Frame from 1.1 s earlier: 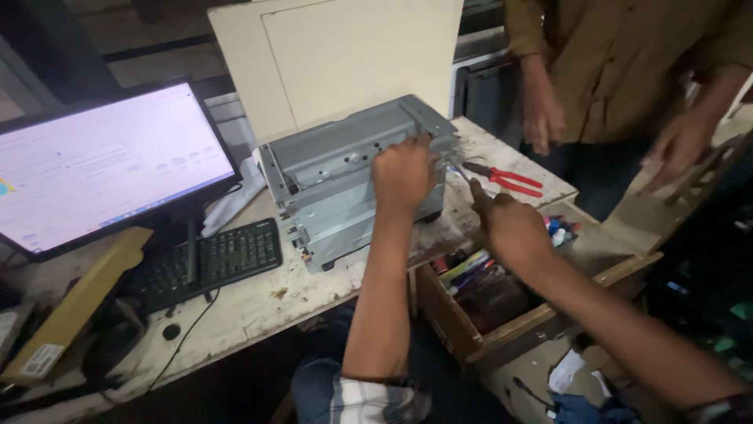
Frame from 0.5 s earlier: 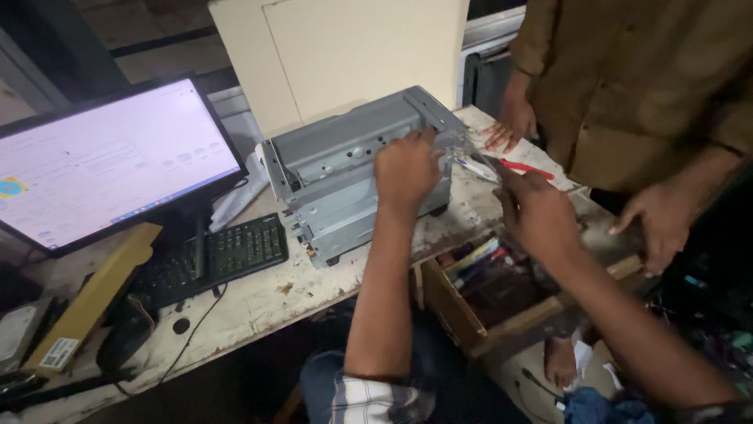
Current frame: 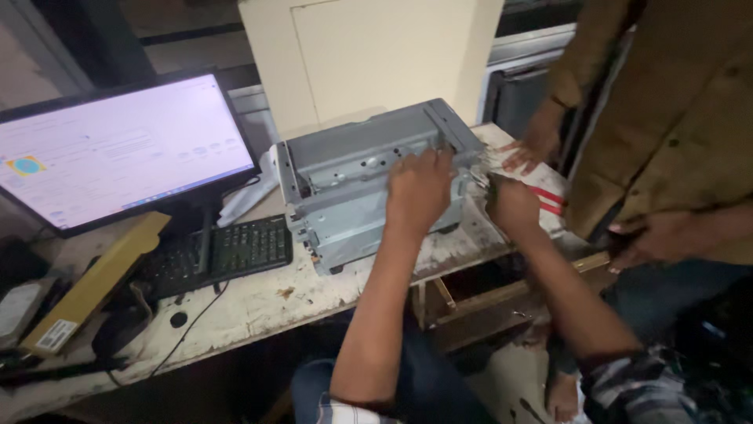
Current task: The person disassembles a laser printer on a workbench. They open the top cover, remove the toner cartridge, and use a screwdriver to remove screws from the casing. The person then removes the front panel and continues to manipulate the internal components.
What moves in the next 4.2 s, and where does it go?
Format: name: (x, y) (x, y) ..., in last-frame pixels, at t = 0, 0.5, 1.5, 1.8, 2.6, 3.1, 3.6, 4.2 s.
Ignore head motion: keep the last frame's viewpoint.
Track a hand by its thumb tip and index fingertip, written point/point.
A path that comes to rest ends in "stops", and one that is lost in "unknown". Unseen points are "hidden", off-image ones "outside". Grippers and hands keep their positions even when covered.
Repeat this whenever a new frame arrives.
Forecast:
gray laser printer: (374, 186) (381, 174) (381, 179) (383, 180) (404, 211) (397, 199) stops
green-handled screwdriver: (491, 192) (488, 210) stops
left hand: (452, 173)/(446, 152) (400, 169)/(386, 166) (320, 161)/(273, 137) (311, 182)/(274, 143) (336, 292)/(300, 278) (362, 274)/(335, 239) (420, 248)/(374, 223) (418, 254)/(376, 216)
right hand: (485, 194)/(485, 176) (505, 126)/(501, 123) (418, 122)/(448, 90) (438, 128)/(456, 96) (491, 247)/(533, 222) (475, 245)/(506, 209) (430, 241)/(433, 195) (474, 224)/(483, 202)

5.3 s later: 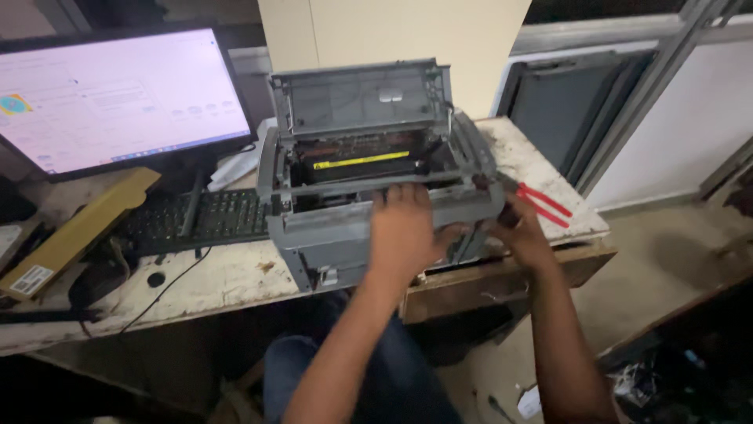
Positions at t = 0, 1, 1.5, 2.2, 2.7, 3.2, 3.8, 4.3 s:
left hand: (463, 230)/(418, 197) (440, 216)/(398, 194) (395, 216)/(354, 202) (345, 205)/(335, 208) (326, 205)/(318, 194) (256, 151)/(253, 153) (261, 156)/(265, 166) (257, 173)/(260, 173)
right hand: (481, 226)/(482, 187) (519, 206)/(547, 179) (475, 193)/(470, 183) (368, 212)/(378, 201) (449, 165)/(453, 155) (467, 123)/(465, 141) (468, 137)/(459, 102) (467, 143)/(463, 112)

